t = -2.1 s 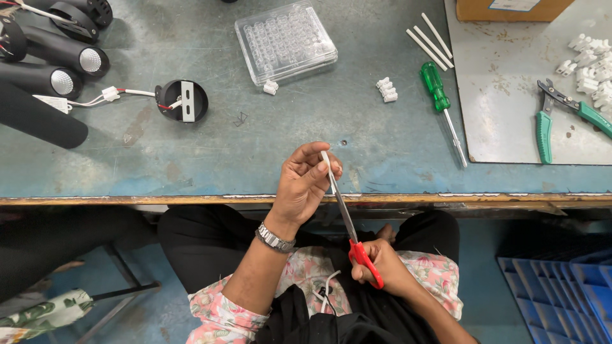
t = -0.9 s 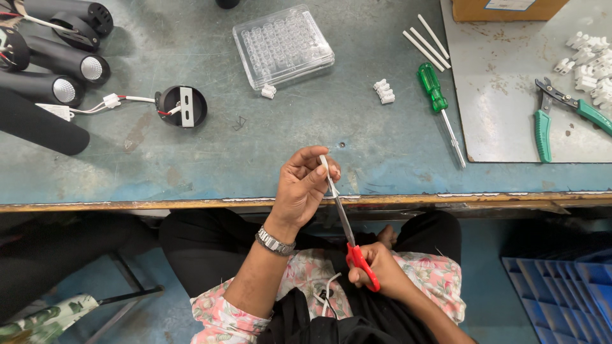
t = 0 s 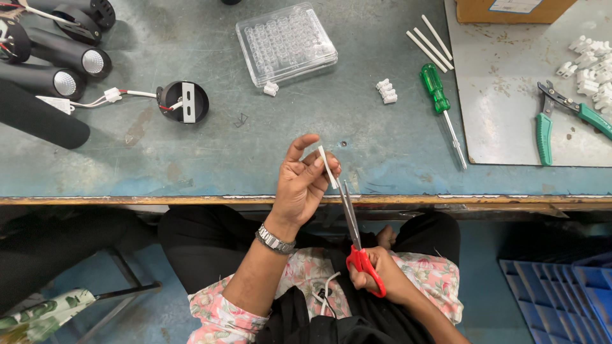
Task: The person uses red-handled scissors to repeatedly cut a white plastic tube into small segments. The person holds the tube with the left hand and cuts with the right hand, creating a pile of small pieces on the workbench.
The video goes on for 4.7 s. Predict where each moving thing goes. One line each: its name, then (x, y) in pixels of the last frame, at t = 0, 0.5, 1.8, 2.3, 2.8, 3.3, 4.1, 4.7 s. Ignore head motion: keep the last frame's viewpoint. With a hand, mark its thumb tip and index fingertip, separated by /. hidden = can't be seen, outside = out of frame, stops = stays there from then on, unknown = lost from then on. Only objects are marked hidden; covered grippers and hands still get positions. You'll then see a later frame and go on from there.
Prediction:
red-handled scissors: (357, 245) (327, 283) (296, 310) (334, 297) (335, 301) (332, 301) (329, 302) (325, 312)
white plastic tube with frayed end: (327, 167) (280, 212) (230, 252) (268, 240) (271, 240) (276, 249) (278, 253) (273, 262)
left hand: (318, 161)/(319, 141) (253, 204)/(256, 185) (224, 252)/(227, 230) (265, 240)/(267, 216) (269, 239)/(271, 216) (273, 249)/(279, 226) (275, 254)/(281, 231) (268, 262)/(274, 241)
right hand: (352, 281)/(360, 279) (316, 326)/(319, 315) outside/(297, 332) (335, 342)/(339, 328) (334, 343)/(345, 331) outside/(339, 332) outside/(342, 336) outside

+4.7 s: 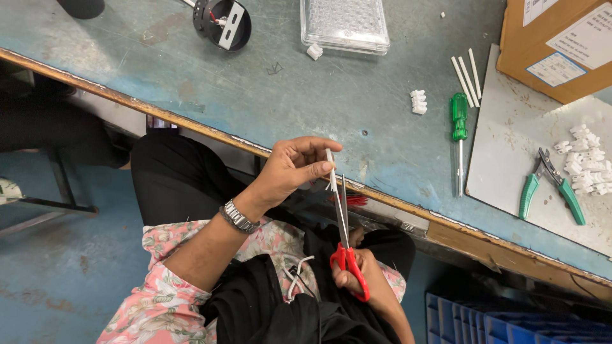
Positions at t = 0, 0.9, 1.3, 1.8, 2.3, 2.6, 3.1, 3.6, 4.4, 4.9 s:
red-handled scissors: (345, 242) (355, 226) (355, 227) (357, 226) (356, 227) (355, 225) (353, 226) (348, 233) stops
white plastic tube with frayed end: (332, 169) (348, 155) (351, 160) (352, 160) (351, 162) (351, 161) (351, 161) (347, 173) stops
left hand: (329, 166)/(339, 151) (343, 151)/(349, 135) (347, 155)/(351, 141) (348, 157)/(353, 142) (348, 159)/(354, 144) (349, 159)/(357, 142) (349, 158)/(357, 141) (345, 171)/(353, 153) stops
right hand: (337, 281)/(343, 280) (346, 259)/(351, 258) (346, 260)/(352, 260) (347, 259)/(356, 262) (350, 261)/(355, 261) (349, 259)/(355, 261) (345, 261)/(353, 260) (342, 267)/(349, 266) (342, 268)/(349, 267) (337, 267)/(348, 265)

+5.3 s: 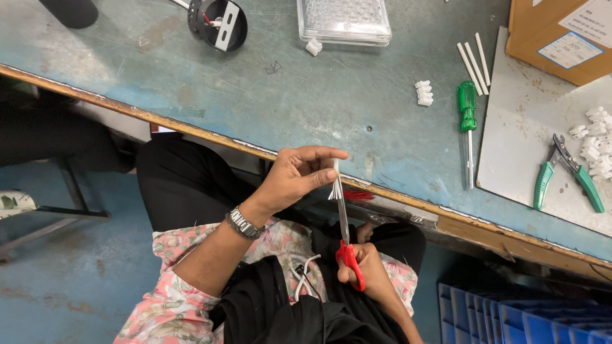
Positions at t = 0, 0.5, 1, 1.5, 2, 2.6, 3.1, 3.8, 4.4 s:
red-handled scissors: (345, 238) (346, 237) (347, 236) (346, 236) (344, 237) (344, 234) (347, 236) (350, 244) (352, 255)
white plastic tube with frayed end: (337, 179) (345, 177) (349, 178) (347, 177) (345, 177) (340, 176) (341, 175) (339, 169) (341, 175)
left hand: (335, 175)/(345, 157) (342, 173)/(351, 157) (349, 173)/(358, 156) (346, 173)/(356, 156) (341, 171)/(351, 157) (335, 169)/(345, 156) (335, 165)/(343, 153) (336, 160)/(342, 147) (338, 166)/(345, 151)
right hand: (332, 274)/(348, 272) (334, 272)/(344, 266) (335, 270)/(349, 268) (336, 273)/(341, 268) (331, 276)/(338, 264) (325, 267)/(343, 252) (329, 272)/(343, 260) (338, 281)/(343, 271) (348, 298)/(349, 284)

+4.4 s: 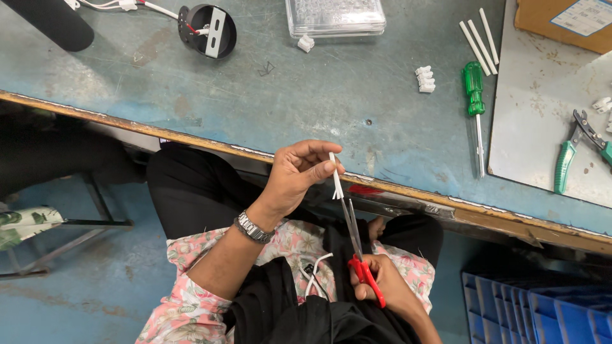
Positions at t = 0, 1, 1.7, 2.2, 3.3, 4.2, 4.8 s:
red-handled scissors: (359, 254) (356, 245) stops
left hand: (331, 166)/(338, 150) (337, 170)/(343, 156) (333, 174)/(341, 160) stops
right hand: (354, 298)/(357, 283) (349, 287)/(356, 276) (350, 288)/(358, 278) (352, 288)/(360, 277) (349, 285)/(358, 278) (346, 281)/(355, 277) (345, 280)/(354, 277)

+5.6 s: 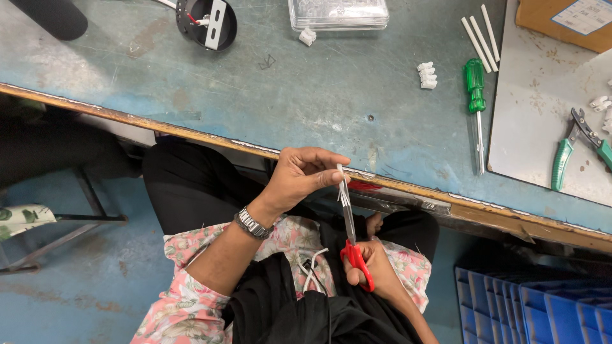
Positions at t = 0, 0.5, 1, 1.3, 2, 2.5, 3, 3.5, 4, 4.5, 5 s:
red-handled scissors: (351, 240) (327, 241) (339, 234) (347, 230) (355, 227) stops
white plastic tube with frayed end: (343, 184) (314, 185) (311, 165) (353, 169) (361, 168) (361, 168) (359, 167) (360, 165) stops
left hand: (337, 178)/(345, 165) (307, 170)/(310, 160) (315, 147)/(321, 137) (341, 156)/(350, 147) (357, 156)/(368, 147) (358, 155)/(368, 146) (358, 153)/(368, 144) (356, 149)/(368, 142) (356, 149)/(368, 141) (357, 148)/(365, 140) (353, 146)/(361, 138)
right hand: (345, 276)/(354, 271) (325, 275)/(336, 269) unknown

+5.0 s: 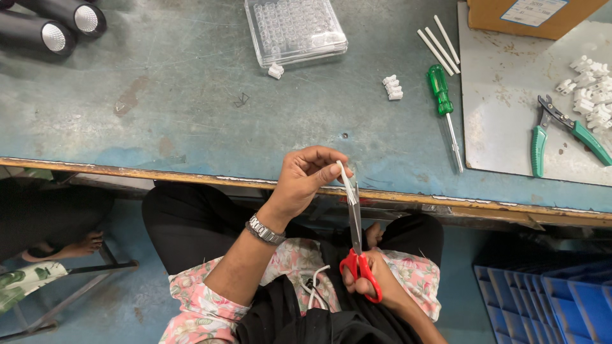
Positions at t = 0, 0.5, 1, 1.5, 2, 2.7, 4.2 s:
right hand: (361, 289)/(354, 282) (363, 288)/(355, 283) (358, 289)/(358, 285) (359, 288)/(356, 281) (355, 285)/(357, 278) (361, 288)/(357, 282) (365, 297)/(365, 291)

